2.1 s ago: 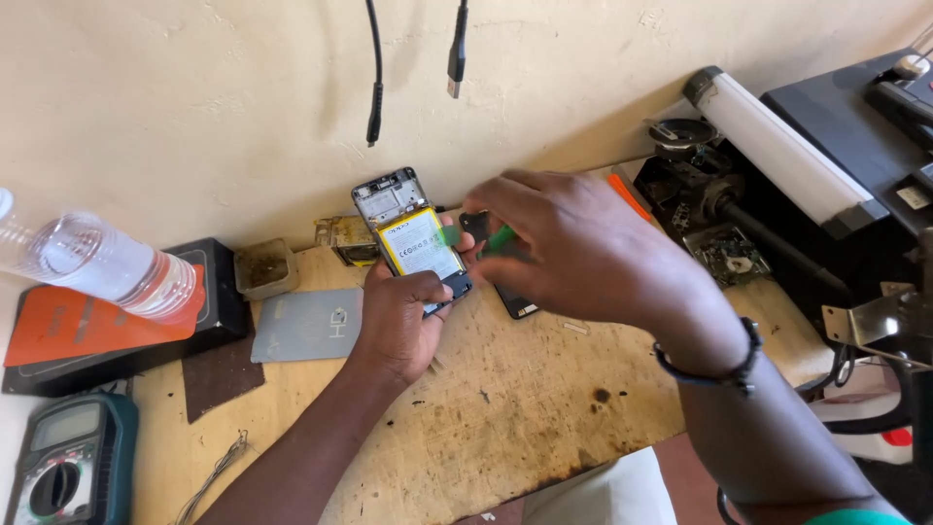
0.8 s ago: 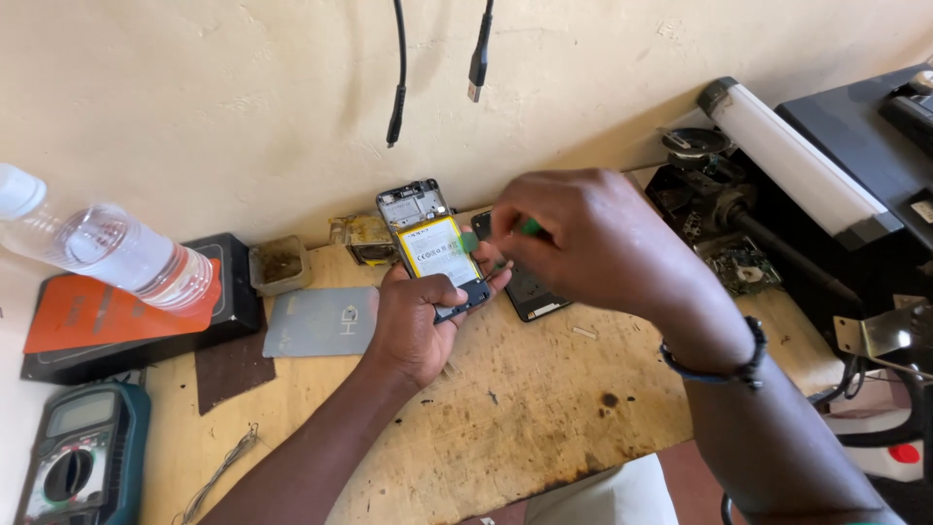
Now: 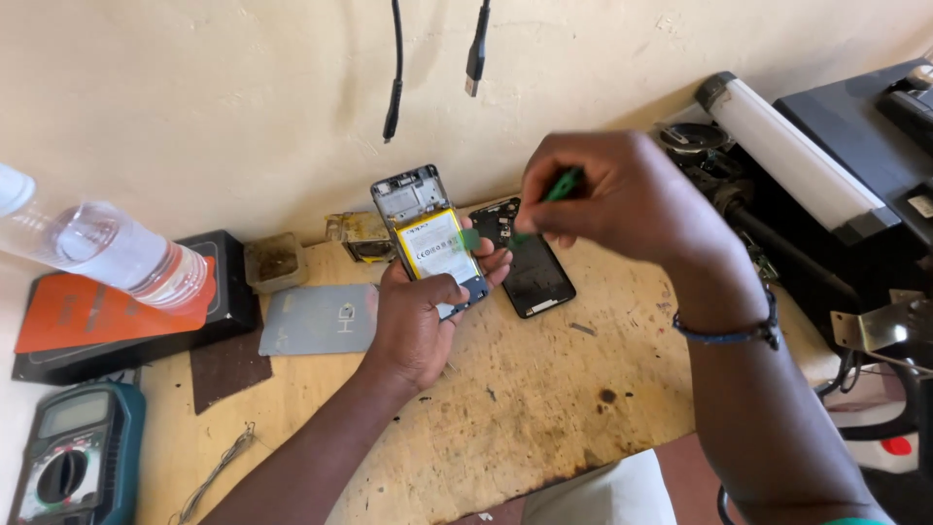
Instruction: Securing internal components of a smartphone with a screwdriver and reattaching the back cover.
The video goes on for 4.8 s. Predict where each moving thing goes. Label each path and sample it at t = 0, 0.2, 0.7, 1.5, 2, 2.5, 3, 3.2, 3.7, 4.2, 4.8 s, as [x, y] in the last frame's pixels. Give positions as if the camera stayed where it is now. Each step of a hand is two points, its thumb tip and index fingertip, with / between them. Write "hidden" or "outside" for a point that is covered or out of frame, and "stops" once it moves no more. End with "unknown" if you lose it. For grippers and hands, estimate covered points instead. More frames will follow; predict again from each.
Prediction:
open smartphone with yellow-edged battery: [430, 241] [431, 243] [421, 247] [435, 248] [447, 252] [448, 253] [447, 253] [447, 252] [435, 249] [421, 241] [416, 242]
green and black precision screwdriver: [548, 201] [557, 190] [548, 192] [519, 220] [502, 238] [502, 239] [501, 242] [497, 248] [548, 192] stops
left hand: [465, 294]/[472, 227] [466, 260]/[474, 235] [371, 218]/[453, 219] [372, 222]/[477, 225] [378, 222]/[492, 231] [381, 222]/[493, 232] [380, 223]/[491, 230] [382, 221]/[490, 233] [441, 232]/[484, 226] [466, 257]/[471, 220] [470, 258]/[466, 217]
right hand: [518, 224]/[532, 214] [530, 204]/[548, 196] [532, 206]/[532, 196] [514, 245]/[521, 216] [497, 262]/[506, 239] [495, 260]/[506, 241] [493, 258]/[505, 243] [488, 264]/[501, 259] [549, 213]/[573, 184] stops

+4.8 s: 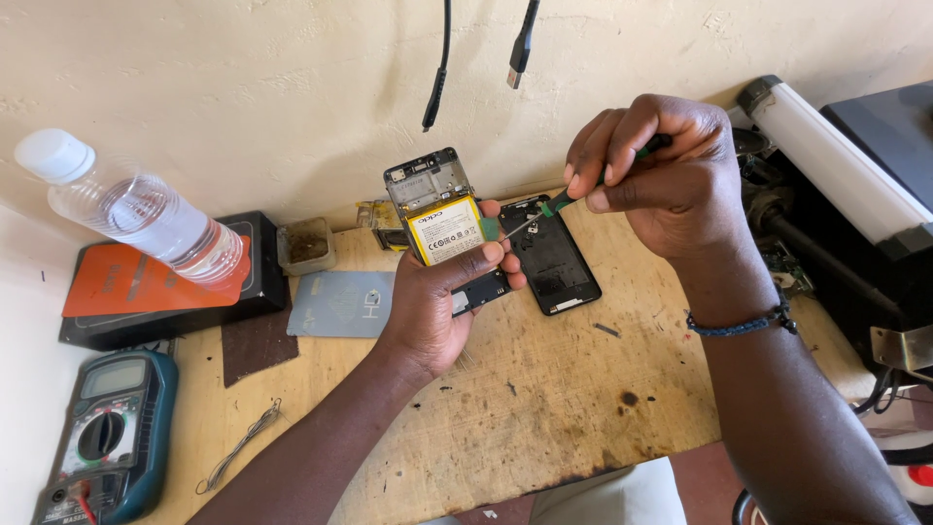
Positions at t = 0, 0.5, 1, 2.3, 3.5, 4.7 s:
green and black precision screwdriver: [583, 187] [583, 187] [572, 209] [515, 273] [510, 253] [590, 202]
left hand: [500, 251]/[496, 210] [498, 246]/[495, 210] [427, 205]/[494, 210] [401, 205]/[483, 203] [406, 203]/[468, 201] [421, 204]/[499, 216]
right hand: [582, 205]/[619, 179] [582, 205]/[618, 181] [552, 230]/[598, 221] [493, 271]/[487, 285] [473, 255]/[489, 236] [561, 233]/[565, 212]

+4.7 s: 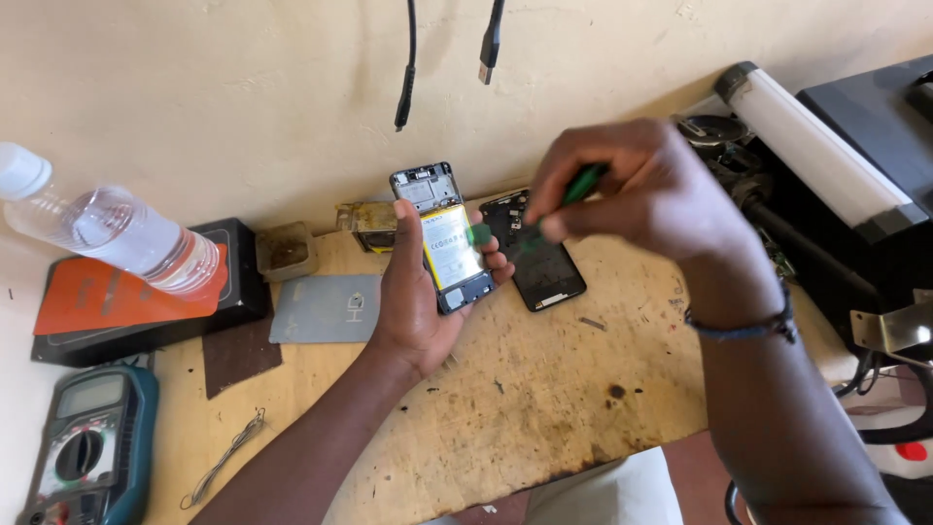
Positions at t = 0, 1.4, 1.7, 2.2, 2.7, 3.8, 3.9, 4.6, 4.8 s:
green and black precision screwdriver: [564, 200] [584, 183] [575, 186] [570, 190] [568, 193] [505, 279] [497, 275] [481, 276] [488, 269]
left hand: [398, 208]/[479, 216] [488, 249]/[484, 219] [498, 260]/[486, 221] [501, 260]/[488, 221] [467, 227]/[481, 218] [399, 213]/[449, 209] [398, 214]/[449, 210] [396, 209]/[459, 219] [390, 206]/[445, 206]
right hand: [537, 232]/[539, 211] [560, 202]/[574, 179] [552, 204]/[567, 181] [544, 210]/[556, 190] [536, 215]/[552, 197] [468, 279]/[466, 300] [463, 278]/[466, 289] [474, 309]/[448, 258] [447, 287]/[459, 251]

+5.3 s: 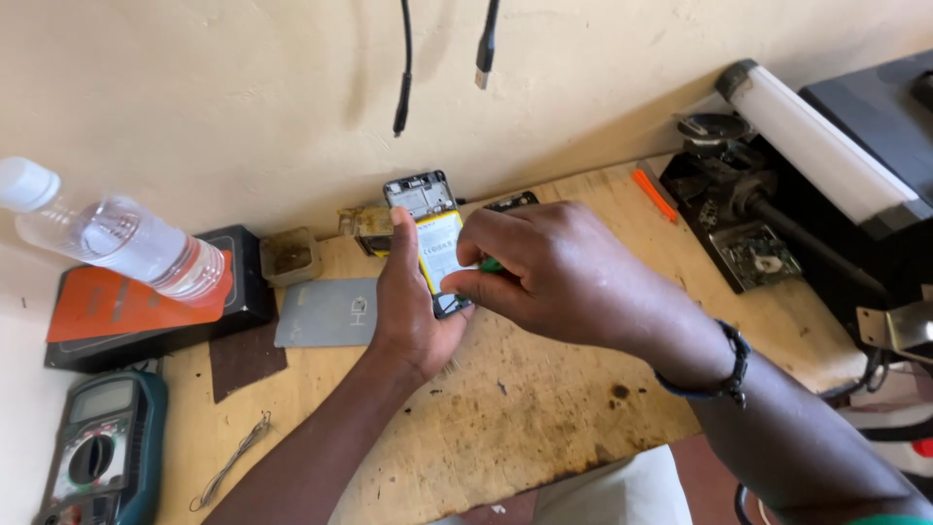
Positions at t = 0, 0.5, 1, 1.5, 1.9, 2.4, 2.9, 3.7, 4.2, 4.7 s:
open smartphone with yellow-edged battery: [434, 244] [433, 243] [432, 243] [446, 245] [448, 247] [447, 249] [455, 254] [454, 254] [442, 250] [444, 251]
green and black precision screwdriver: [488, 267] [485, 269] [479, 273] [568, 199] [563, 207] [569, 195] [531, 236] [527, 239] [505, 260] [496, 276]
left hand: [393, 212]/[453, 207] [389, 213]/[451, 205] [390, 212]/[450, 204] [406, 213]/[480, 220] [407, 214]/[486, 224] [430, 218]/[484, 228] [427, 217]/[479, 231] [424, 216]/[481, 228] [441, 222]/[475, 229] [433, 219]/[462, 230]
right hand: [446, 288]/[480, 269] [453, 283]/[472, 285] [480, 287]/[452, 274] [536, 221]/[550, 213] [557, 222]/[552, 221] [554, 215]/[554, 195] [521, 259]/[537, 237] [515, 262]/[531, 244] [481, 267]/[492, 280] [478, 295]/[469, 263]

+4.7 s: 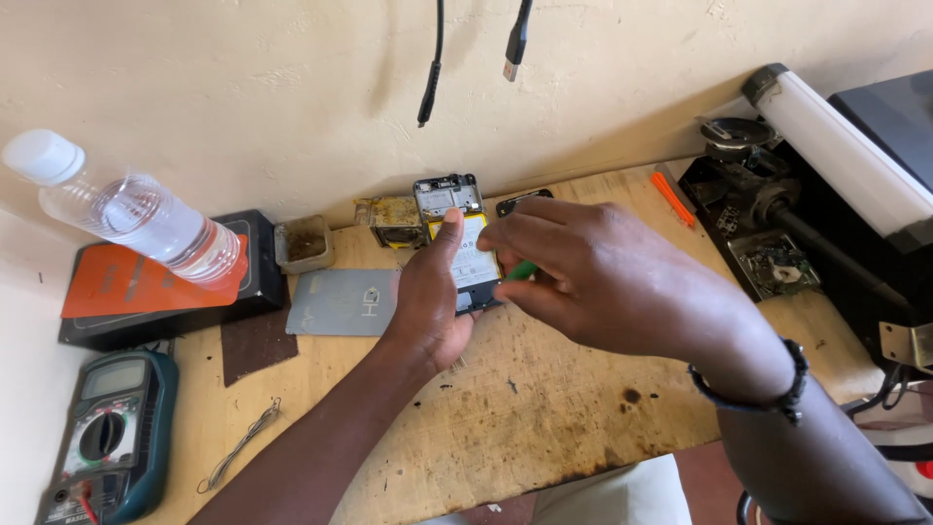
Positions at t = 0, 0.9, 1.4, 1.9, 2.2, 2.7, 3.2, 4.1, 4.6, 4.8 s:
open smartphone with yellow-edged battery: [462, 245] [465, 249] [467, 252] [472, 253] [473, 251] [477, 251] [480, 250] [495, 256] [473, 244] [472, 243]
green and black precision screwdriver: [519, 271] [531, 276] [536, 263] [538, 255] [561, 241] [588, 220] [592, 210] [594, 204] [557, 225] [550, 230]
left hand: [453, 212]/[481, 224] [458, 216]/[490, 234] [459, 217]/[497, 238] [464, 215]/[512, 250] [462, 217]/[496, 235] [474, 219]/[514, 245] [506, 241]/[518, 239] [521, 250]/[534, 246] [444, 207]/[521, 230] [442, 204]/[520, 231]
right hand: [500, 290]/[492, 257] [512, 312]/[488, 271] [497, 279]/[502, 269] [500, 256]/[508, 268] [539, 262]/[535, 253] [579, 236]/[577, 234] [584, 221]/[579, 227] [582, 218]/[572, 217] [557, 243]/[575, 233] [550, 244]/[570, 238]

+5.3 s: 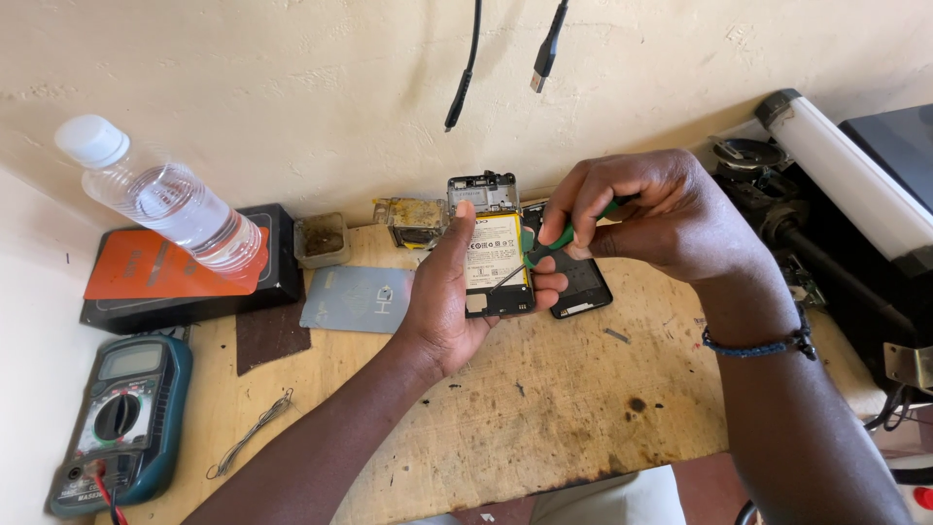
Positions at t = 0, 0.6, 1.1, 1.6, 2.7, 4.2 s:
green and black precision screwdriver: [567, 236] [566, 238] [563, 238] [555, 250] [535, 261] [535, 263]
left hand: [465, 204]/[536, 234] [460, 204]/[535, 230] [460, 206]/[529, 235] [466, 212]/[520, 240] [461, 211]/[502, 231] [463, 207]/[471, 221]
right hand: [568, 248]/[582, 247] [565, 249]/[583, 253] [561, 251]/[575, 249] [528, 264]/[534, 264] [500, 278]/[514, 243] [530, 274]/[517, 264]

